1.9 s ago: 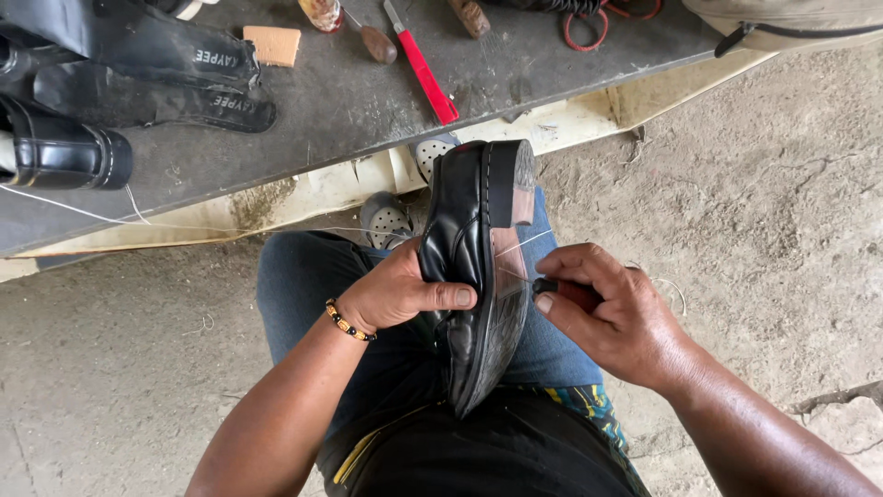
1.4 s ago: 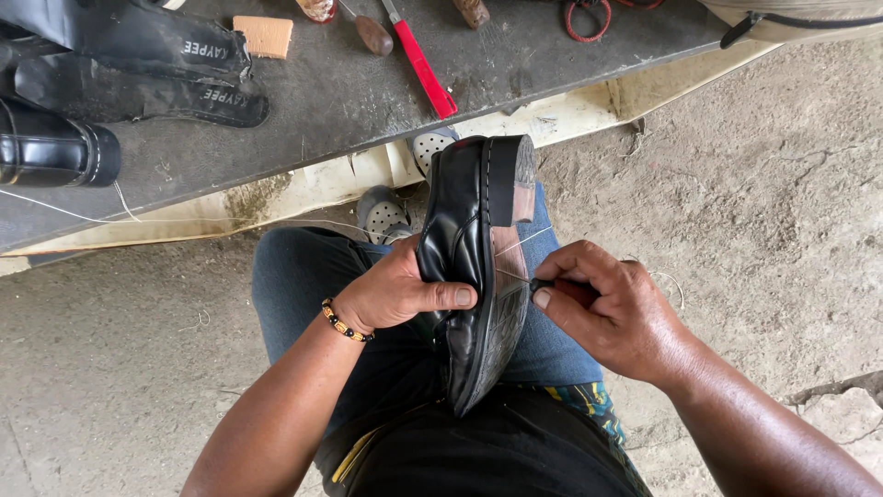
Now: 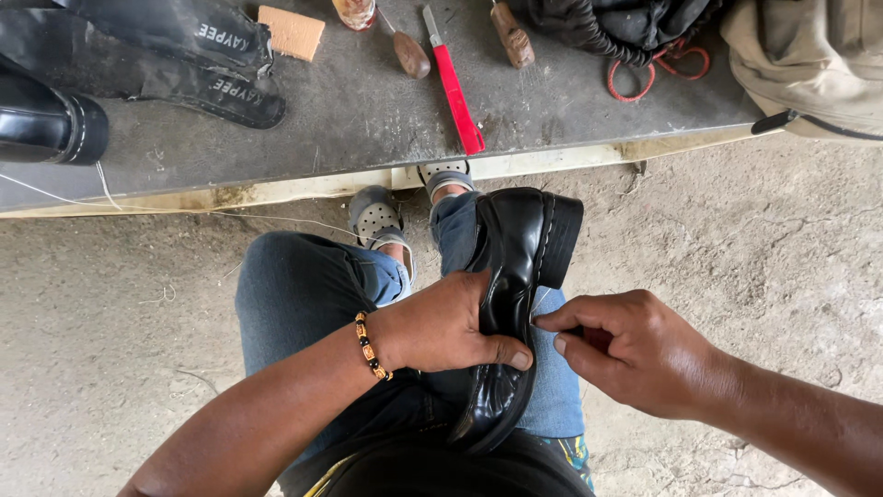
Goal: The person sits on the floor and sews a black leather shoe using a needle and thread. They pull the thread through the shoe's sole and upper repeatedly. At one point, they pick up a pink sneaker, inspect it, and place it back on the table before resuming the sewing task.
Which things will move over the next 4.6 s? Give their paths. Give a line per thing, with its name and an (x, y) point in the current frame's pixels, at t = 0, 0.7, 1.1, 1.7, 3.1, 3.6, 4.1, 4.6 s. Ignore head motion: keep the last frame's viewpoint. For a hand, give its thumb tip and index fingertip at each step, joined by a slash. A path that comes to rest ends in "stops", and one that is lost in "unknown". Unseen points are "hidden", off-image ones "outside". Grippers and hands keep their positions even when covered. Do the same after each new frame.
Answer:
black leather dress shoe: (513, 311) (517, 336) (494, 367) (499, 355) (505, 346) (502, 344) (488, 333) (492, 339)
stitching awl with dark red handle: (579, 334) (577, 307) (568, 335) (571, 330) (594, 323) (639, 326) (577, 339) (591, 346)
white sewing thread: (297, 220) (297, 220) (456, 262) (445, 249) hidden (555, 286) (537, 284) (542, 313)
left hand: (529, 370)/(530, 328) (530, 335)/(525, 308) (437, 302)/(438, 296) (419, 286)/(416, 253) (498, 336)/(505, 335) (482, 319)/(494, 309) (388, 246)/(379, 233) (477, 294)/(488, 308)
right hand: (565, 349)/(543, 332) (566, 323)/(560, 304) (551, 349)/(542, 336) (549, 347)/(568, 357) (550, 343)/(597, 341) (611, 349)/(609, 348) (555, 357)/(550, 334) (571, 361)/(567, 336)

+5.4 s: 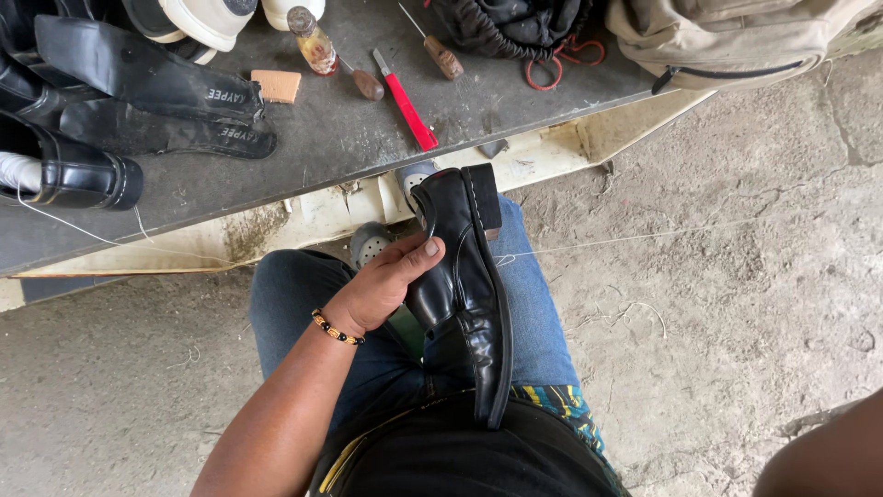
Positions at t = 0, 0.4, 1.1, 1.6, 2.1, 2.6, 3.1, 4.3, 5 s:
black leather dress shoe: (464, 284) (462, 291) (464, 289) (472, 289) (498, 281) (455, 280) (454, 283) (485, 280) (483, 279)
stitching awl with dark red handle: (537, 272) (534, 271) (520, 280) (607, 247) (559, 309) (530, 301) (530, 300) (544, 286) (528, 289)
white sewing thread: (579, 246) (505, 261) (397, 291) (514, 253) (510, 257) stops
left hand: (439, 250)/(457, 244) (394, 258)/(371, 293) (428, 259)/(392, 278) (378, 208)/(364, 232) (492, 326)/(508, 293) (455, 320)/(458, 293) (453, 320)/(458, 296) (492, 319)/(484, 295) (493, 319)/(485, 293)
right hand: (880, 267)/outside (514, 281)/(511, 284) (487, 297)/(525, 306) (574, 249)/(575, 246) (552, 327)/(539, 323) (512, 322)/(510, 288) (517, 316)/(517, 297) (529, 298)/(506, 302) (508, 295)/(499, 286)

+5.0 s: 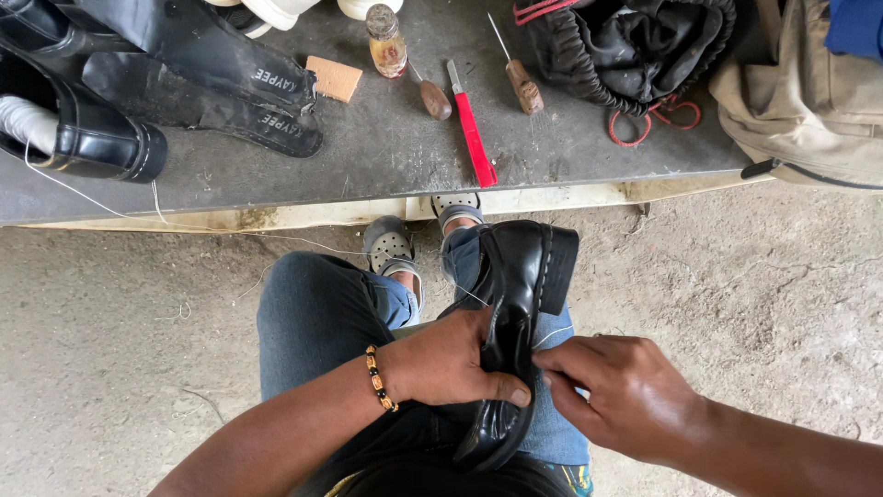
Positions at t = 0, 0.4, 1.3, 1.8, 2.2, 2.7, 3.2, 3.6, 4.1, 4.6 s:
black leather dress shoe: (513, 335) (520, 353) (510, 362) (507, 361) (508, 368) (513, 369) (506, 372) (502, 358) (508, 364) (493, 344)
stitching awl with dark red handle: (573, 381) (590, 346) (583, 357) (576, 355) (574, 356) (579, 363) (656, 394) (583, 377) (601, 370) (608, 388)
white sewing thread: (552, 334) (552, 334) hidden hidden (460, 334) (521, 346) (572, 356) (557, 335) (561, 352) (562, 364)
left hand: (526, 403)/(520, 364) (521, 375)/(519, 359) (487, 303)/(487, 297) (501, 345)/(502, 344) (426, 321)/(431, 330) (506, 354)/(518, 341) (509, 368)/(521, 329) (417, 269)/(426, 253) (456, 287)/(465, 277) (446, 283)/(463, 289)
right hand: (548, 381)/(540, 368) (566, 364)/(563, 341) (565, 373)/(559, 367) (562, 373)/(552, 362) (564, 375)/(558, 359) (562, 381)/(566, 384) (655, 409)/(647, 441) (540, 400)/(559, 378) (580, 378)/(576, 355) (586, 401)/(580, 374)

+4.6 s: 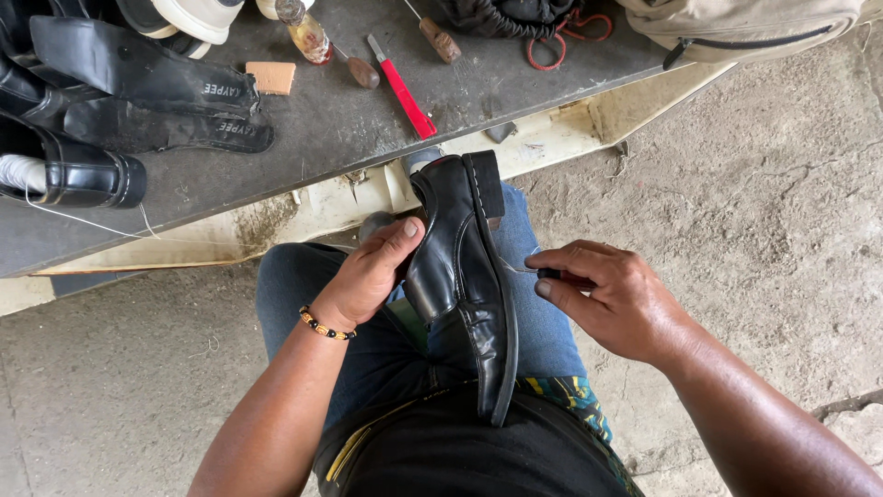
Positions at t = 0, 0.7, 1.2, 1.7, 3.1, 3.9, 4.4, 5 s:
black leather dress shoe: (465, 279) (466, 277) (466, 277) (467, 278) (463, 277) (453, 269) (452, 268) (464, 257)
stitching awl with dark red handle: (557, 276) (556, 279) (556, 279) hidden (622, 230) (535, 296) (531, 294) (545, 289)
white sewing thread: (515, 268) (516, 268) (516, 268) (586, 239) (513, 256) (503, 250) stops
left hand: (410, 233)/(429, 237) (407, 231)/(433, 238) (406, 230)/(433, 240) (420, 229)/(434, 229) (378, 176)/(410, 226) (453, 321)/(461, 289) (456, 319)/(464, 287) (488, 323)/(493, 288)
right hand: (539, 292)/(531, 272) (542, 298)/(532, 280) (545, 297)/(533, 282) (824, 267)/(812, 235) (601, 237)/(591, 228) (521, 315)/(522, 292) (526, 310)/(523, 295) (535, 299)/(538, 299)

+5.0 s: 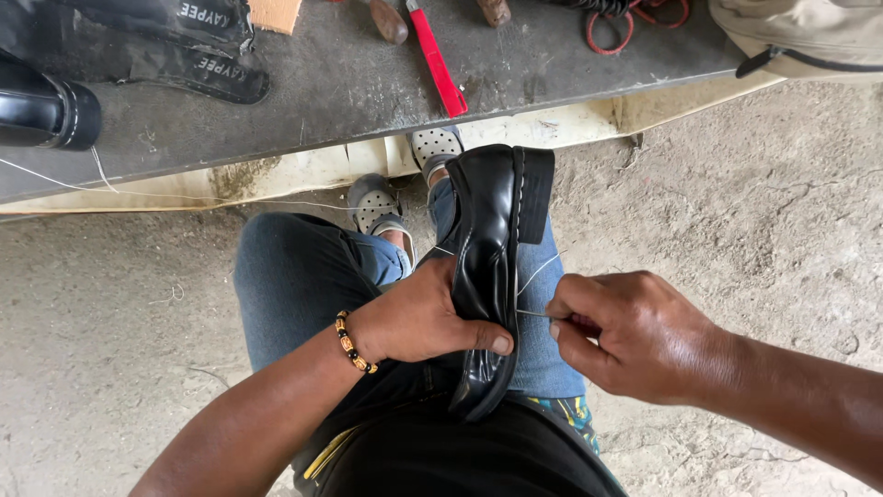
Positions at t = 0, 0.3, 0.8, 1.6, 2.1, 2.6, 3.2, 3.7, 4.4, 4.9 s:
black leather dress shoe: (490, 273) (507, 266) (487, 281) (489, 295) (492, 293) (492, 286) (493, 286) (488, 283) stops
stitching awl with dark red handle: (577, 323) (562, 311) (555, 287) (553, 292) (570, 295) (666, 290) (590, 299) (600, 303) (594, 309) (619, 312)
white sewing thread: (538, 271) (538, 271) (538, 271) hidden hidden (598, 286) (555, 274) (560, 295) (556, 300) (565, 294)
left hand: (509, 353)/(515, 310) (517, 351)/(513, 308) (448, 258)/(457, 245) (438, 270)/(456, 265) (482, 314)/(491, 303) (484, 308)/(490, 287) (415, 220)/(414, 201) (448, 250)/(459, 231) (477, 289)/(484, 270) (473, 292)/(484, 269)
right hand: (564, 332)/(567, 333) (539, 328)/(547, 325) (547, 308)/(541, 282) (553, 314)/(566, 327) (542, 319)/(575, 312) (643, 298)/(621, 302) (569, 312)/(562, 289) (584, 317)/(574, 295) (577, 323)/(567, 300) (616, 333)/(597, 316)

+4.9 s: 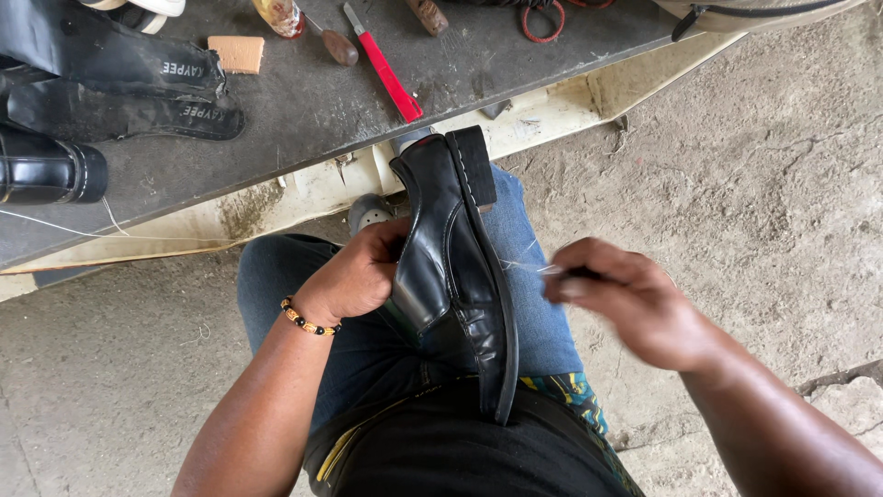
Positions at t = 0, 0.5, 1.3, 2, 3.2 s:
black leather dress shoe: (455, 266) (459, 267) (453, 265) (457, 268) (432, 256)
stitching awl with dark red handle: (579, 275) (591, 270) (524, 286) (580, 294) (581, 281)
white sewing thread: (526, 265) (555, 243) (463, 220) (397, 204) (501, 255)
left hand: (445, 278)/(453, 256) (436, 274)/(453, 268) (413, 265)/(408, 269) (380, 236)/(392, 220) (478, 284)/(462, 206)
right hand: (579, 296)/(560, 282) (583, 290)/(564, 254) (482, 311)/(525, 296) (573, 271)/(561, 267) (540, 286)/(537, 274)

